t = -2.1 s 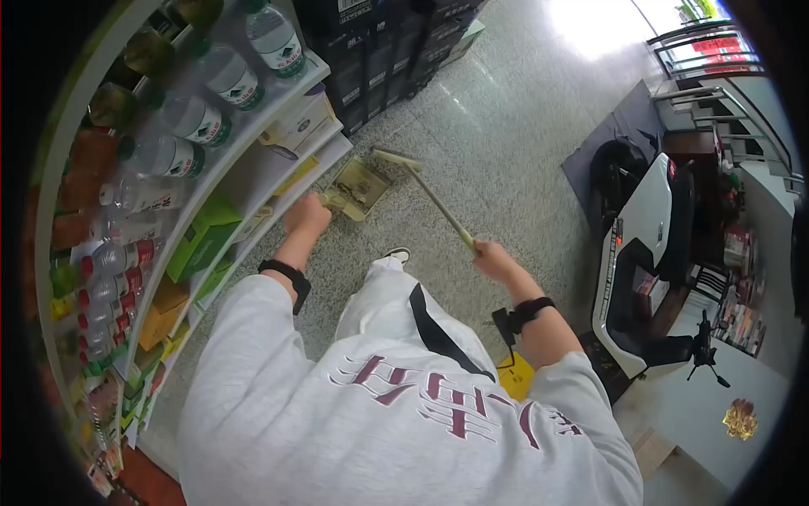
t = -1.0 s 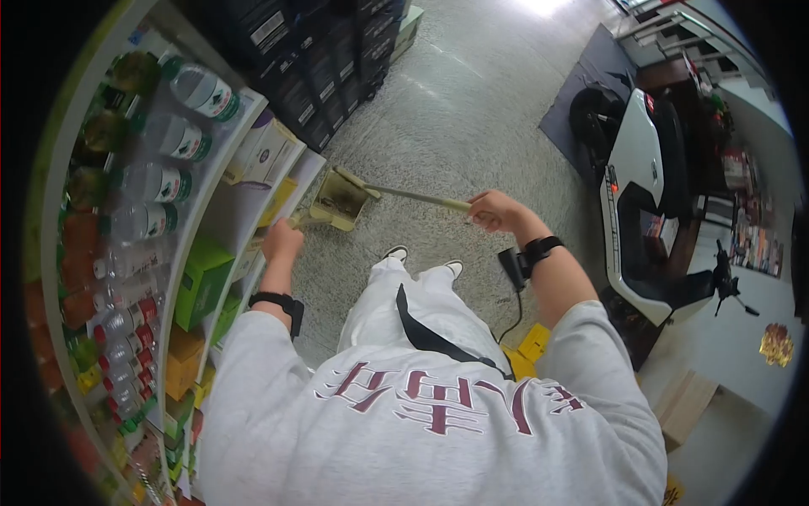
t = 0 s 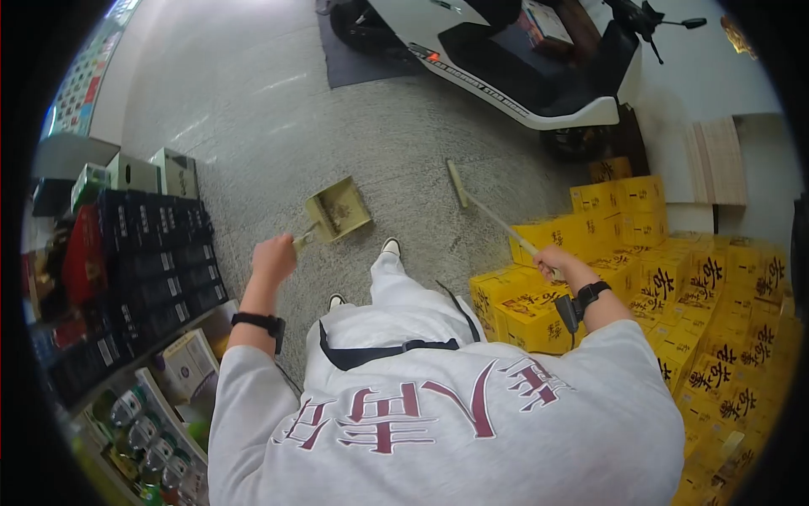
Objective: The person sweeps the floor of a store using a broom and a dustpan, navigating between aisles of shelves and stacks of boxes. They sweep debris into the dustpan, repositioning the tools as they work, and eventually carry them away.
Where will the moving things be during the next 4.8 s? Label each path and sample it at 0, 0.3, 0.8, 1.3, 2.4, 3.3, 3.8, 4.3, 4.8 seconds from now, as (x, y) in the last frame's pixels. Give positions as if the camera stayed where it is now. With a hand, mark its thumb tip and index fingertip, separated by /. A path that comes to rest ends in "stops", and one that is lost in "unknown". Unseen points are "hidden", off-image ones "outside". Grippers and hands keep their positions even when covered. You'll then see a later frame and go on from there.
long-handled pale green broom: (490, 216) (542, 197) (531, 196) (509, 184) (482, 179) (458, 162) (368, 177) (286, 201) (295, 184)
long-handled pale green dustpan: (336, 211) (422, 169) (462, 159) (469, 155) (456, 154) (348, 173) (255, 195) (230, 205) (226, 209)
left hand: (289, 249)/(288, 248) (380, 181)/(381, 179) (439, 161)/(440, 159) (448, 157)/(446, 154) (439, 164)/(437, 163) (278, 194)/(279, 193) (215, 212)/(218, 210) (207, 219)/(209, 217) (203, 222)/(206, 219)
right hand: (535, 261)/(539, 264) (566, 238)/(567, 244) (537, 235)/(536, 238) (548, 229)/(547, 235) (501, 219)/(504, 223) (490, 212)/(493, 218) (397, 223)/(401, 227) (341, 230)/(342, 230) (336, 229)/(339, 227)

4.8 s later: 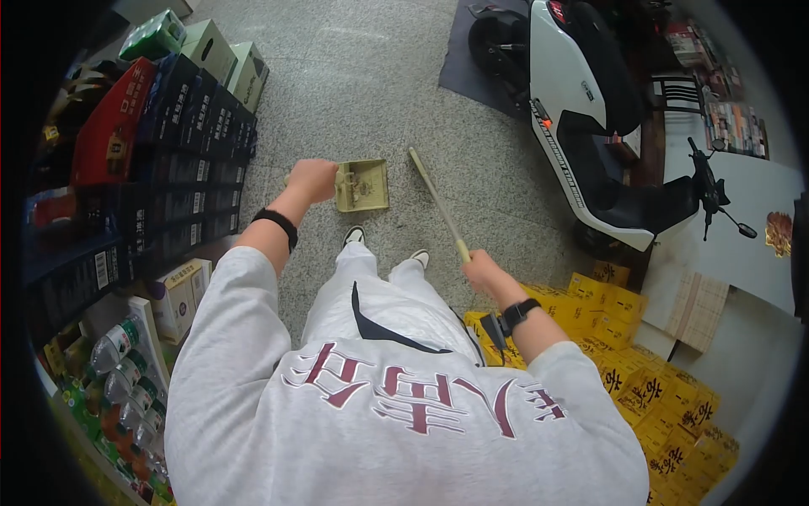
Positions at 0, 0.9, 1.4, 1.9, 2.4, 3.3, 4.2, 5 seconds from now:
long-handled pale green broom: (437, 201) (405, 218) (349, 181) (282, 190) (296, 187) (321, 209) (563, 197) (588, 184)
long-handled pale green dustpan: (360, 186) (342, 192) (265, 232) (232, 257) (231, 254) (255, 235) (521, 152) (555, 158)
left hand: (325, 183)/(327, 180) (319, 188)/(322, 185) (243, 278)/(244, 274) (229, 290)/(228, 284) (231, 287)/(228, 281) (232, 284)/(230, 280) (486, 147)/(484, 147) (531, 142)/(529, 139)
right hand: (464, 267)/(462, 264) (462, 276)/(460, 274) (440, 231)/(435, 219) (342, 215)/(344, 206) (373, 206)/(366, 195) (419, 229)/(405, 218) (560, 241)/(559, 241) (591, 232)/(591, 233)

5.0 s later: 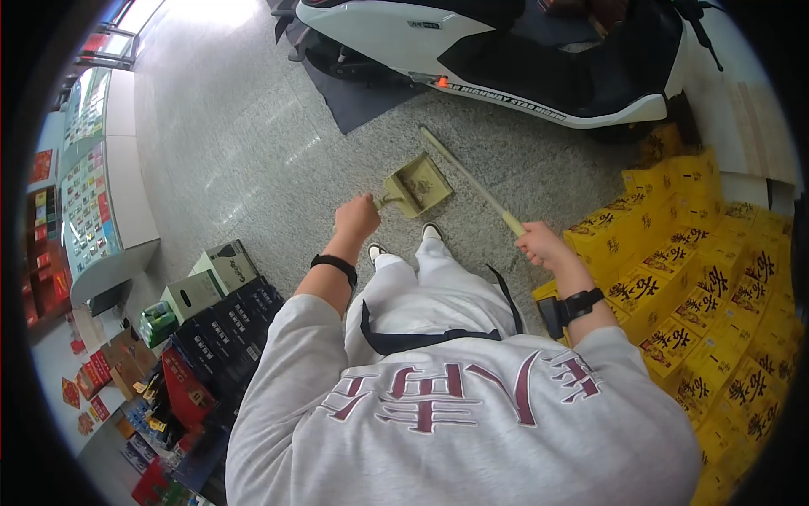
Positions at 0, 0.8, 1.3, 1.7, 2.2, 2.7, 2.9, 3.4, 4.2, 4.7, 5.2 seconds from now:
long-handled pale green broom: (473, 181) (468, 196) (424, 229) (344, 251) (288, 286) (281, 276) (274, 294) (288, 285) (219, 310) (238, 303) (232, 319)
long-handled pale green dustpan: (417, 186) (414, 193) (369, 214) (283, 273) (253, 298) (252, 300) (252, 301) (252, 301) (236, 335) (237, 357) (234, 359)
left hand: (369, 213)/(369, 206) (367, 214)/(367, 208) (313, 251)/(314, 246) (250, 308)/(250, 304) (237, 314)/(238, 310) (239, 312)/(239, 307) (238, 312)/(238, 307) (238, 313)/(239, 308) (245, 369)/(247, 367) (247, 378)/(247, 376) (244, 376)/(244, 374)
right hand: (517, 241)/(518, 241) (501, 248)/(502, 246) (498, 283)/(489, 273) (389, 292)/(391, 292) (323, 316)/(324, 315) (324, 309)/(325, 310) (314, 314)/(313, 311) (328, 313)/(329, 314) (246, 325)/(249, 314) (261, 298)/(262, 294) (257, 322)/(258, 313)

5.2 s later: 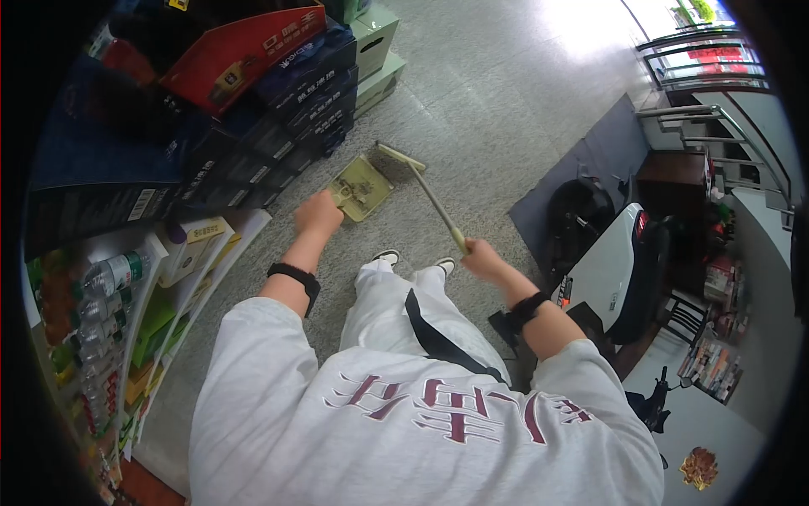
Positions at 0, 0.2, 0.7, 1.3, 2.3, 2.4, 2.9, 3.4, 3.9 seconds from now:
long-handled pale green broom: (427, 191) (422, 201) (462, 189) (583, 204) (579, 159) (583, 155) (570, 146) (565, 114) (527, 75)
long-handled pale green dustpan: (358, 188) (363, 189) (405, 182) (494, 179) (552, 129) (551, 125) (546, 112) (529, 88) (479, 56)
left hand: (332, 210)/(329, 204) (331, 211)/(328, 203) (335, 203)/(330, 201) (437, 173)/(431, 173) (536, 99)/(534, 97) (534, 99)/(532, 98) (534, 101)/(532, 99) (508, 80)/(506, 79) (460, 69)/(456, 70)
right hand: (461, 260)/(460, 249) (463, 258)/(459, 251) (492, 244)/(488, 241) (592, 268)/(585, 260) (592, 211)/(592, 212) (601, 209)/(599, 209) (579, 196)/(579, 195) (601, 175)/(594, 170) (542, 114)/(539, 117)

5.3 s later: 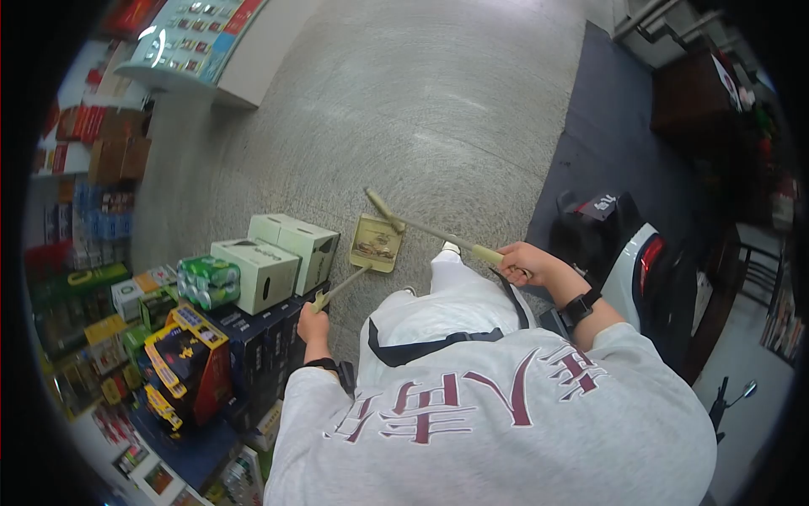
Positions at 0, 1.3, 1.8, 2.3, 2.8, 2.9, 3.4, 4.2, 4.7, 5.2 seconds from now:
long-handled pale green broom: (429, 230) (419, 149) (345, 155) (278, 135) (270, 150) (267, 142) (272, 116) (265, 49) (241, 93) (221, 116)
long-handled pale green dustpan: (374, 244) (368, 149) (322, 151) (268, 184) (263, 183) (265, 174) (282, 156) (248, 117) (229, 129) (211, 150)
left hand: (318, 311)/(315, 311) (358, 173)/(356, 170) (305, 174)/(308, 171) (264, 230)/(266, 231) (262, 225)/(261, 224) (260, 223)/(259, 223) (261, 224)/(261, 225) (224, 156)/(224, 157) (212, 155)/(211, 155) (206, 164)/(205, 166)
right hand: (501, 267)/(494, 265) (462, 215)/(460, 202) (407, 187)/(406, 182) (319, 143)/(322, 136) (305, 124)/(310, 126) (303, 104)/(307, 111) (312, 90)/(316, 92) (290, 48)/(294, 50) (268, 74)/(270, 76) (244, 101)/(245, 100)

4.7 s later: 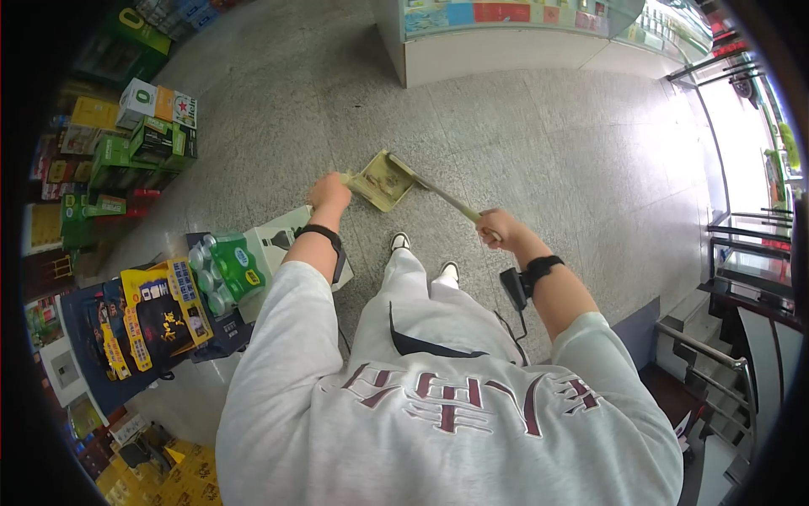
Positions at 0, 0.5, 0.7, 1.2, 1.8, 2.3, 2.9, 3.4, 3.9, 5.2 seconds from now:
long-handled pale green broom: (437, 191) (392, 168) (372, 167) (301, 123) (297, 97) (294, 91) (223, 82) (185, 100) (169, 133) (155, 137)
long-handled pale green dustpan: (382, 182) (344, 177) (329, 180) (290, 178) (281, 136) (282, 124) (227, 120) (183, 151) (173, 165) (178, 160)
left hand: (341, 189)/(338, 182) (325, 185)/(321, 180) (314, 191)/(312, 186) (275, 213)/(273, 213) (270, 163)/(266, 166) (265, 165)/(259, 169) (212, 162)/(210, 168) (176, 177)/(176, 181) (173, 180)/(172, 185) (180, 185)/(182, 191)
right hand: (478, 227)/(477, 227) (430, 205)/(431, 207) (430, 168)/(435, 167) (335, 115)/(340, 118) (336, 101)/(342, 101) (338, 84)/(337, 87) (268, 53)/(268, 57) (203, 89)/(205, 89) (182, 102)/(183, 100) (162, 121)/(163, 120)

